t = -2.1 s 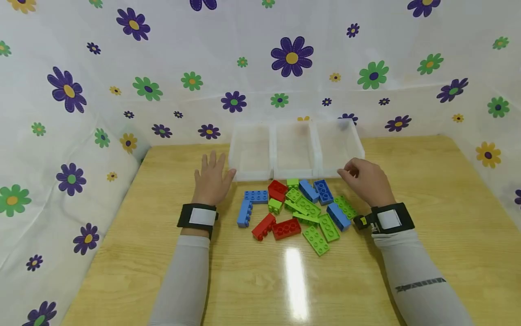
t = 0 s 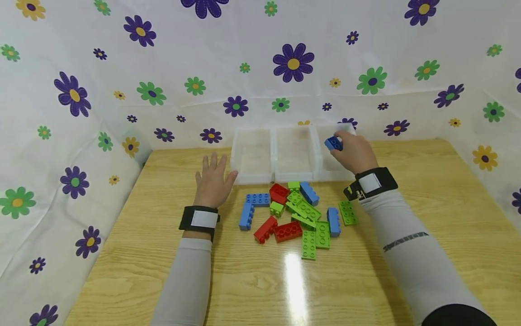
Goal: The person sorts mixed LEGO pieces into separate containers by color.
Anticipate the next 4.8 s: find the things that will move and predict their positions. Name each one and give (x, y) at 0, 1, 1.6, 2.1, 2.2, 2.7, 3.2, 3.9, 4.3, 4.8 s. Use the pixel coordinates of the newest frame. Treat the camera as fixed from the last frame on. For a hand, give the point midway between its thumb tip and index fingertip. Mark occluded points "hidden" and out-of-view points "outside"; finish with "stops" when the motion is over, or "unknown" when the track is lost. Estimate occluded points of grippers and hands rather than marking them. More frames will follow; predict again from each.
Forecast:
dark blue LEGO brick: (334, 144) (331, 158) (337, 155) stops
blue LEGO brick: (309, 193) (309, 193) (309, 193) (309, 193) (309, 193) (309, 190) (319, 175) (339, 136) (327, 147) (326, 156)
right hand: (320, 146) (317, 150) (342, 155) (327, 170) (317, 175) (296, 190) (307, 174) (325, 139) (314, 151) (311, 158)

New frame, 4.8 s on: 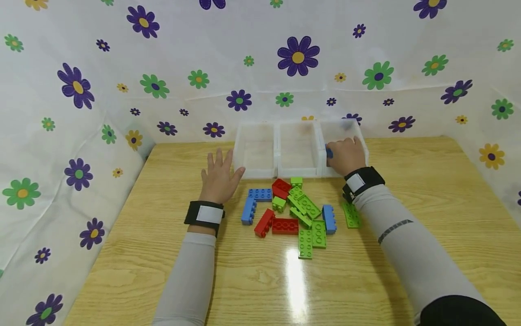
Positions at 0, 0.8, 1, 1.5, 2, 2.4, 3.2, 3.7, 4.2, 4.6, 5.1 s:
lime green LEGO plate: (309, 206) (309, 206) (309, 206) (307, 204) (305, 199) (304, 197) (296, 146) (289, 150) (286, 155) (299, 160) (299, 160)
left hand: (231, 159) (237, 161) (236, 161) (237, 162) (255, 176) (264, 188) (271, 183) (268, 182) (266, 181) (264, 180) (265, 185)
right hand: (314, 154) (316, 175) (310, 184) (295, 196) (290, 198) (292, 195) (285, 147) (280, 151) (277, 156) (301, 153) (323, 173)

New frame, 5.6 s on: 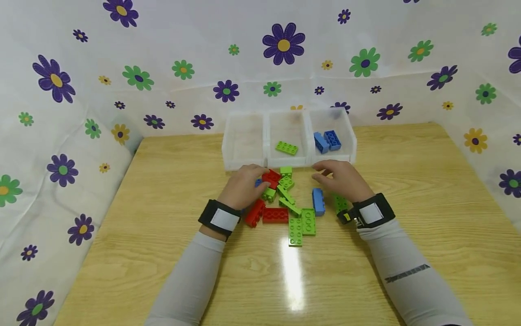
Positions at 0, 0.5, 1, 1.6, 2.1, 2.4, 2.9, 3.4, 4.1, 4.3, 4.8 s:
small red LEGO brick: (272, 176) (275, 175) (273, 182) (262, 169) (251, 142) (251, 150) (251, 155) stops
left hand: (261, 177) (264, 183) (262, 188) (254, 164) (242, 137) (242, 143) (240, 147) (244, 138) (252, 189) stops
right hand: (301, 172) (296, 173) (297, 171) (301, 168) (300, 167) (299, 167) (299, 167) (300, 167) (297, 170) (297, 170) (284, 171)

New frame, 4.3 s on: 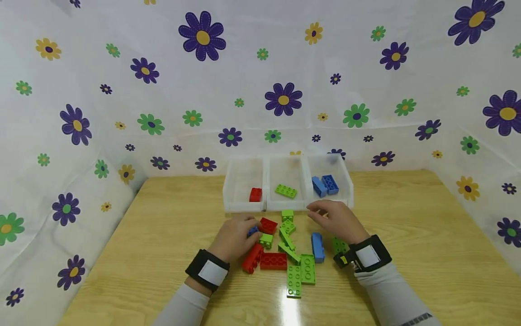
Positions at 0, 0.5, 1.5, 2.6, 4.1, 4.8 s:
small red LEGO brick: (268, 226) (268, 226) (267, 219) (238, 193) (242, 193) (242, 193)
left hand: (254, 227) (254, 226) (253, 221) (243, 220) (256, 223) (255, 222)
right hand: (297, 209) (284, 210) (258, 217) (235, 195) (306, 223) (303, 237)

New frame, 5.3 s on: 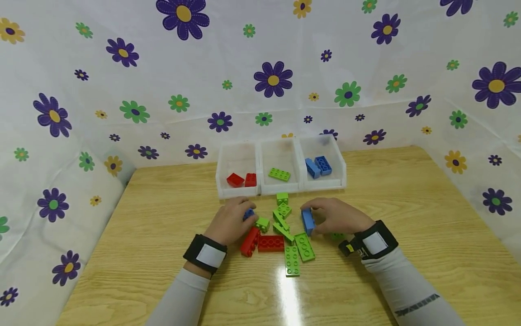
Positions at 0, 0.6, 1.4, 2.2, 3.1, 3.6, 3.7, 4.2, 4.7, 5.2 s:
blue LEGO brick: (308, 221) (319, 172) (307, 150) (313, 157) stops
lime green LEGO plate: (338, 236) (338, 236) (338, 236) (338, 236) (337, 229) (327, 225) (324, 224) (304, 193) (278, 161) (280, 163)
left hand: (249, 209) (264, 216) (264, 218) (264, 217) (233, 202) (246, 220) stops
right hand: (295, 218) (304, 174) (296, 151) (301, 159) (315, 226) (307, 223) (305, 221) (288, 192) (263, 163) (264, 168)

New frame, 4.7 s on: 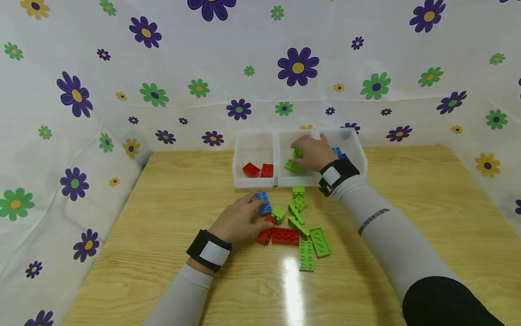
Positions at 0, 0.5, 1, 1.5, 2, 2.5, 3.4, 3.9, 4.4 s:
long red LEGO brick: (286, 236) (286, 236) (286, 236) (286, 236) (286, 234) (289, 234) (258, 159) (260, 153) (262, 157)
left hand: (261, 209) (262, 209) (262, 209) (264, 203) (280, 229) (281, 231) (254, 162) (253, 156) (253, 157)
right hand: (281, 156) (281, 161) (287, 150) (330, 179) (323, 189) (318, 192) (305, 197) stops

